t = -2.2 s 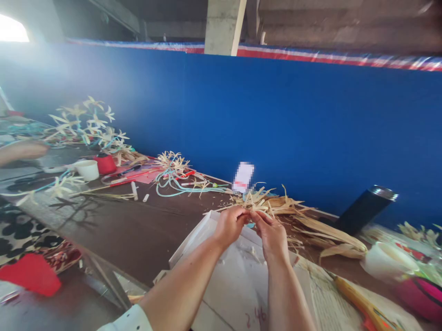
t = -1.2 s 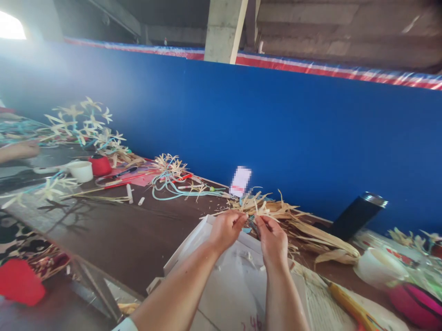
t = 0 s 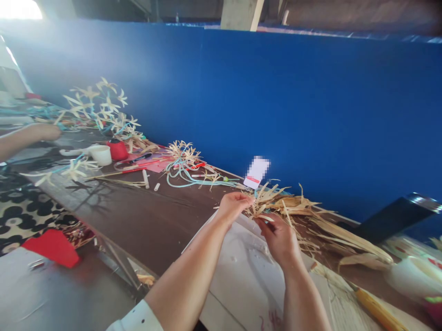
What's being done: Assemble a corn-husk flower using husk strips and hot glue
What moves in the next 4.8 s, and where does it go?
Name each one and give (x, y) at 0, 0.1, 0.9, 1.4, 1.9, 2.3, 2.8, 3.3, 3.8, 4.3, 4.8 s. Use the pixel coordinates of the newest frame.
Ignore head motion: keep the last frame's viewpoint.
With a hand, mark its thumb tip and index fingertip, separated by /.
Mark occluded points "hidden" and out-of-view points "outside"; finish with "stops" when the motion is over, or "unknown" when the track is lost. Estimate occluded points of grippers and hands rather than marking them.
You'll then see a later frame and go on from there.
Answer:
pale corn-husk flower: (261, 213) (261, 213) (261, 213) (260, 213) (267, 213) (279, 213) (307, 206) (317, 210) (300, 207) (331, 214) (371, 231)
left hand: (255, 198)/(252, 202) (255, 198)/(251, 202) (252, 197)/(249, 202) (253, 197)/(250, 202) (248, 186)/(247, 187) (248, 185)/(249, 191) (247, 194)/(242, 207) (268, 212)/(266, 212) (282, 235)/(283, 237) (263, 207)/(261, 211) (248, 208)/(247, 216)
right hand: (257, 219)/(255, 216) (258, 219)/(255, 216) (257, 217)/(256, 217) (257, 217)/(257, 219) (263, 214)/(262, 214) (274, 212)/(275, 213) (300, 212)/(300, 212) (310, 218)/(310, 213) (299, 217)/(297, 211) (322, 217)/(320, 216) (355, 227)/(355, 230)

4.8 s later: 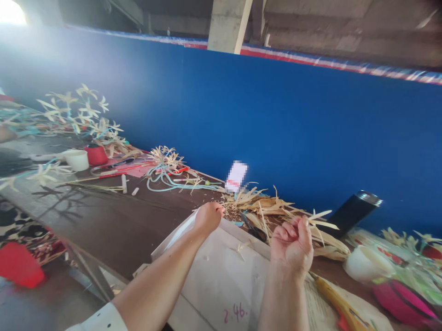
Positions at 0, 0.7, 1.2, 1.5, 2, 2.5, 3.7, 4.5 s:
pale corn-husk flower: (315, 221) (264, 204) (251, 204) (297, 213) (273, 204) (259, 207) (242, 206) (240, 204)
left hand: (223, 208)/(223, 217) (235, 210)/(238, 208) (240, 214)/(239, 215) (229, 205)/(227, 209) (234, 208)/(225, 214) (232, 212)/(229, 215) (233, 201)/(232, 209) (224, 192)/(233, 203)
right hand: (303, 219)/(304, 222) (258, 209)/(259, 209) (247, 209)/(249, 209) (287, 215)/(289, 218) (265, 209)/(267, 210) (256, 208)/(257, 211) (239, 210)/(240, 210) (240, 210)/(241, 209)

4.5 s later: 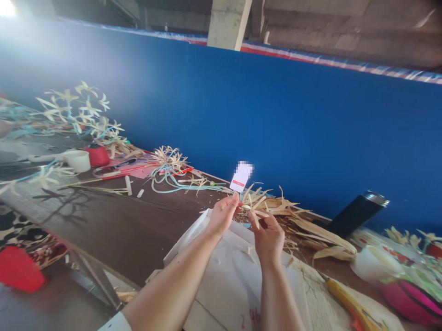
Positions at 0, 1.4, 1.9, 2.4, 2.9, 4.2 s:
left hand: (236, 194)/(244, 206) (247, 218)/(252, 222) (245, 217)/(251, 219) (246, 220)/(253, 226) (253, 220)/(254, 222) (252, 222)/(256, 222)

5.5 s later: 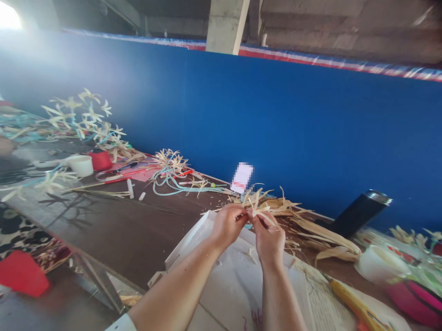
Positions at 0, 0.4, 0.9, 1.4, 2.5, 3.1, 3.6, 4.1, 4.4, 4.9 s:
pale corn-husk flower: (255, 210) (260, 210) (262, 212) (261, 211) (265, 207) (260, 207) (257, 208) (251, 206) (250, 209) (251, 210)
left hand: (247, 215)/(250, 219) (244, 215)/(248, 210) (255, 213)/(259, 225) (259, 218)/(259, 229) (246, 209)/(248, 205) (253, 215)/(253, 209) (252, 215)/(252, 205) (249, 213)/(249, 208) (250, 212)/(250, 210) (249, 213)/(251, 213)
right hand: (253, 214)/(250, 214) (258, 214)/(256, 214) (260, 215)/(257, 213) (260, 215)/(255, 216) (262, 212)/(257, 207) (256, 213)/(252, 217) (254, 213)/(249, 213) (252, 212)/(258, 202) (248, 213)/(251, 202) (250, 216)/(248, 204)

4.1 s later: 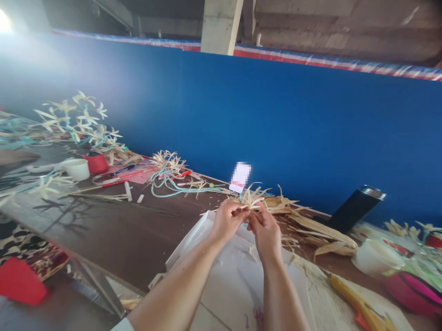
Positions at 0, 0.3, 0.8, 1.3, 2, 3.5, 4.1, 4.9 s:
left hand: (248, 212)/(248, 207) (249, 211)/(249, 209) (248, 212)/(250, 212) (249, 213)/(251, 214) (247, 210)/(248, 209) (247, 213)/(248, 213) (247, 215)/(250, 217) (247, 216)/(251, 217)
right hand: (251, 211)/(256, 201) (247, 212)/(249, 201) (249, 215)/(247, 203) (248, 217)/(246, 203) (252, 214)/(250, 207) (250, 214)/(248, 212) stops

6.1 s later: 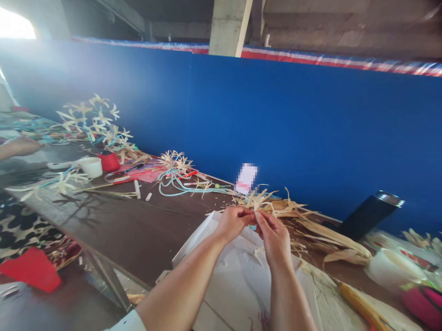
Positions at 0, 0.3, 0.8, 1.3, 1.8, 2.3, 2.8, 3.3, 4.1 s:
right hand: (258, 214)/(255, 211) (258, 214)/(257, 212) (262, 214)/(262, 211) (259, 215)/(260, 210) (256, 215)/(257, 212) (257, 216)/(256, 216) (256, 218)/(254, 216) (256, 219)/(254, 216) (256, 217)/(255, 221)

